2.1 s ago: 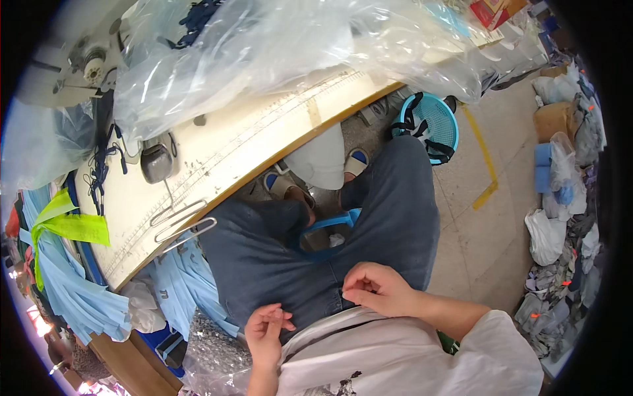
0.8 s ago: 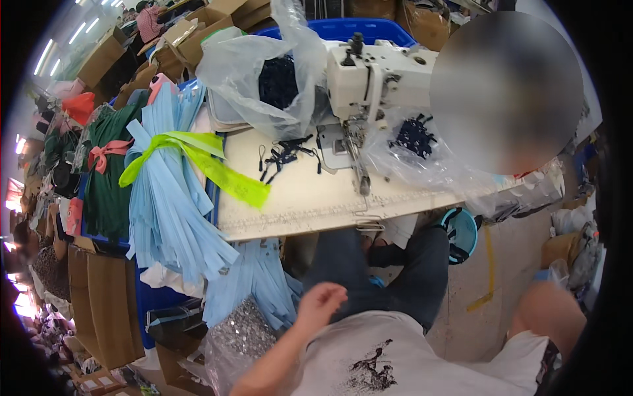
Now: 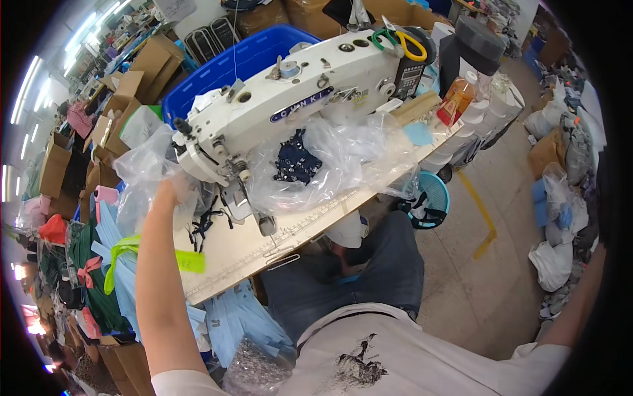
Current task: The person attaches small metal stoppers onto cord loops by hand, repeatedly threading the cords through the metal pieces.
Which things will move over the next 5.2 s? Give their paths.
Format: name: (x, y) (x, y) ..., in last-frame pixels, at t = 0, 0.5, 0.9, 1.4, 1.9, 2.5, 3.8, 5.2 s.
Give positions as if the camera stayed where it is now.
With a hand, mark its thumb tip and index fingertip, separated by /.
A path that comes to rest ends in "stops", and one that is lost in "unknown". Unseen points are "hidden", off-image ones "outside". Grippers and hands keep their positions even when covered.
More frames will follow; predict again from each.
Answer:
bunch of navy cord loops: hidden hidden (150, 187) (142, 201) (134, 201) (126, 206) (209, 212) (207, 224)
left hand: (190, 185)/(192, 168) (185, 188)/(187, 174) (154, 193)/(154, 175) (136, 206)/(134, 187) (125, 207)/(123, 189) (117, 213)/(114, 192) (207, 218)/(202, 193) outside
right hand: (521, 353)/(518, 350) (522, 342)/(518, 340) (518, 340)/(515, 336) (518, 343)/(514, 339) (517, 345)/(513, 340) (514, 347)/(511, 340) (508, 350)/(505, 340) (379, 248)/(375, 240)

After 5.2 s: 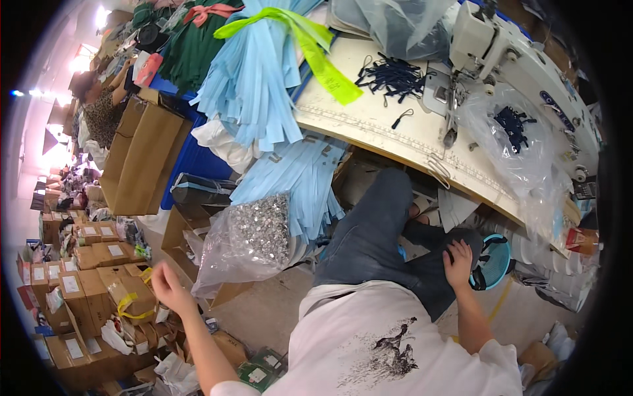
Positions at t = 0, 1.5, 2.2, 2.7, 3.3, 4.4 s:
left hand: (165, 267)/(167, 263) (260, 228)/(261, 218) (266, 244)/(267, 230) (241, 248)/(244, 241) (337, 243)/(326, 217) (355, 221)/(351, 212)
right hand: (448, 251)/(452, 241) (419, 308)/(428, 305) (406, 319)/(417, 316) (413, 322)/(425, 317) (437, 270)/(449, 266) (439, 287)/(440, 283)

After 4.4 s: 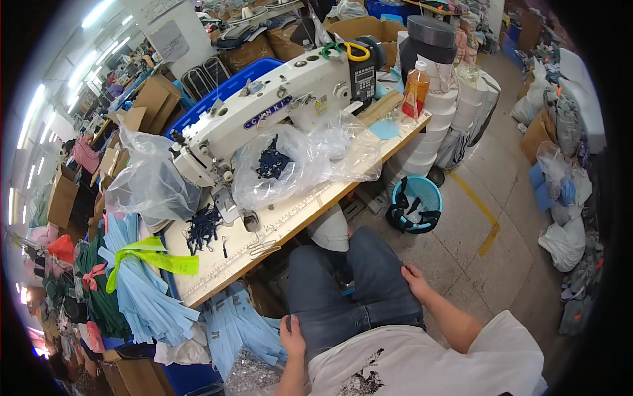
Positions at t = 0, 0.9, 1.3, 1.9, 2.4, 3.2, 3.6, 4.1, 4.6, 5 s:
small yellow snack packet: hidden hidden hidden hidden hidden hidden hidden hidden (415, 299) (426, 288)
left hand: (295, 316)/(289, 314) (291, 312)/(281, 306) stops
right hand: (402, 268)/(403, 263) (420, 300)/(406, 301) (404, 310)/(396, 313) (402, 351)/(397, 349) (401, 336)/(394, 334) (399, 339)/(396, 340) (398, 337)/(392, 338) (411, 354)/(406, 355) (424, 306)/(424, 300) (437, 290)/(438, 281)

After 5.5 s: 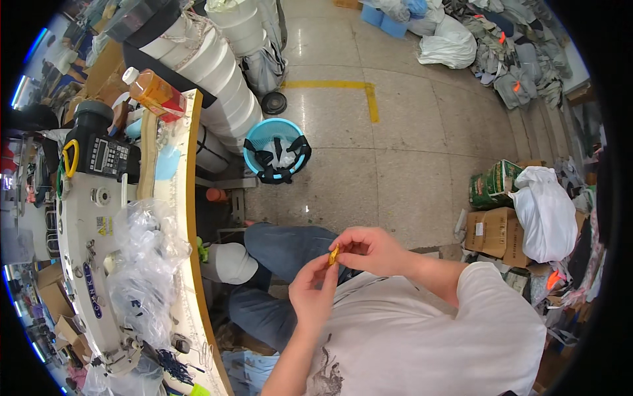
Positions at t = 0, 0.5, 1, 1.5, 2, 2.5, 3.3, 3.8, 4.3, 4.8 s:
small yellow snack packet: (333, 256) (339, 253) (328, 247) (329, 246) (330, 245) (310, 250) (299, 242) hidden hidden hidden
yellow wrapper scrap: hidden hidden hidden hidden hidden (334, 223) (332, 167) stops
dark brown snack piece: hidden hidden hidden hidden hidden (316, 243) (348, 216) (367, 356) hidden hidden
left hand: (335, 267)/(329, 258) (334, 262)/(331, 252) (322, 251)/(334, 248) (323, 251)/(328, 247) (325, 254)/(329, 248) (303, 251)/(319, 251) (291, 239)/(299, 254) (275, 252)/(278, 262) (264, 318)/(270, 323) outside
right hand: (342, 259)/(333, 251) (344, 255)/(335, 246) (341, 249)/(331, 236) (336, 241)/(335, 238) (336, 237)/(338, 237) (345, 229)/(343, 224) (360, 203)/(359, 218) (367, 344)/(353, 345) (318, 371)/(308, 364) (282, 227)/(269, 210)

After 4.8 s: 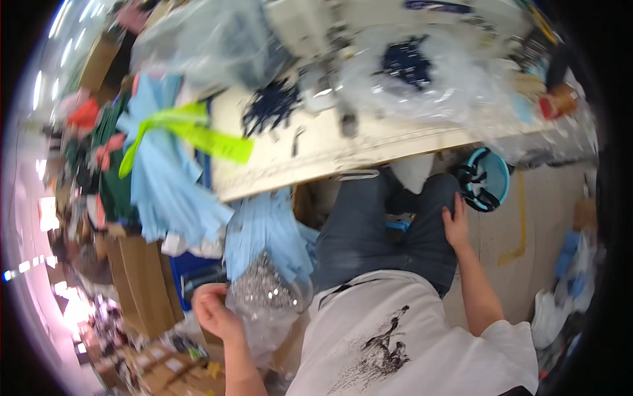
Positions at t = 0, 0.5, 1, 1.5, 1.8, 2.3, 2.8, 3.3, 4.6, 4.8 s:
clear bag of metal stoppers: (265, 297) (265, 297) (262, 290) (259, 295) (260, 295) (262, 296) (264, 298) (263, 301) (277, 303) (277, 303)
handful of small metal stoppers: hidden hidden hidden hidden hidden hidden hidden (247, 321) (363, 244) (374, 238)
left hand: (207, 295)/(223, 297) (241, 358)/(249, 362) (249, 320)/(252, 307) (256, 305)/(253, 296) (261, 297)/(239, 289) (256, 293)/(245, 284) (248, 303)/(242, 296) (254, 326)/(250, 316) (387, 228)/(375, 245) (427, 209)/(421, 212)
right hand: (446, 209)/(458, 193) (450, 209)/(459, 195) (450, 210)/(460, 196) (447, 214)/(458, 200) (445, 214)/(457, 201) (445, 213)/(456, 200) (446, 213)/(456, 199) (449, 211)/(459, 198) (407, 195)/(365, 202) (415, 180)/(391, 181)

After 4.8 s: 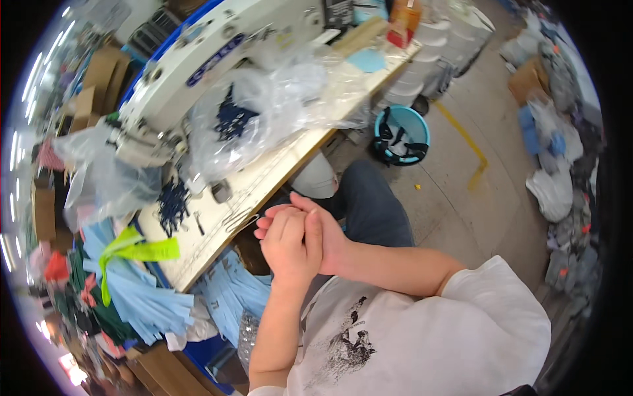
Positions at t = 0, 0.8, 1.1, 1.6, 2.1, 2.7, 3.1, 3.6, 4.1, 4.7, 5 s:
single navy cord loop: (199, 224) (199, 224) (199, 224) (199, 224) (199, 224) (205, 222) (243, 259) (272, 263) (303, 287) (290, 267) (294, 260)
handful of small metal stoppers: (279, 261) (301, 224) (301, 227) (301, 224) (301, 222) (323, 250) (329, 251) (329, 254) (352, 272) (330, 259) (328, 257)
single small metal stopper: hidden hidden hidden hidden hidden hidden hidden (299, 248) (325, 272) (301, 255) (296, 256)
left hand: (313, 214)/(310, 219) (273, 224)/(257, 205) (282, 231)/(265, 214) (315, 224)/(311, 210) (311, 268)/(310, 263) (204, 229)/(201, 229) (247, 259)/(249, 250) (275, 264)/(271, 251) (297, 291)/(295, 284) (287, 270)/(285, 272) (293, 265)/(287, 266)
right hand: (293, 196)/(268, 211) (296, 188)/(283, 204) (298, 188)/(287, 204) (315, 187)/(311, 200) (291, 196)/(285, 206) (306, 233)/(300, 242) (307, 236)/(295, 243) (305, 245)/(292, 246) (329, 265)/(318, 272) (306, 246)/(299, 256) (301, 248)/(291, 256)

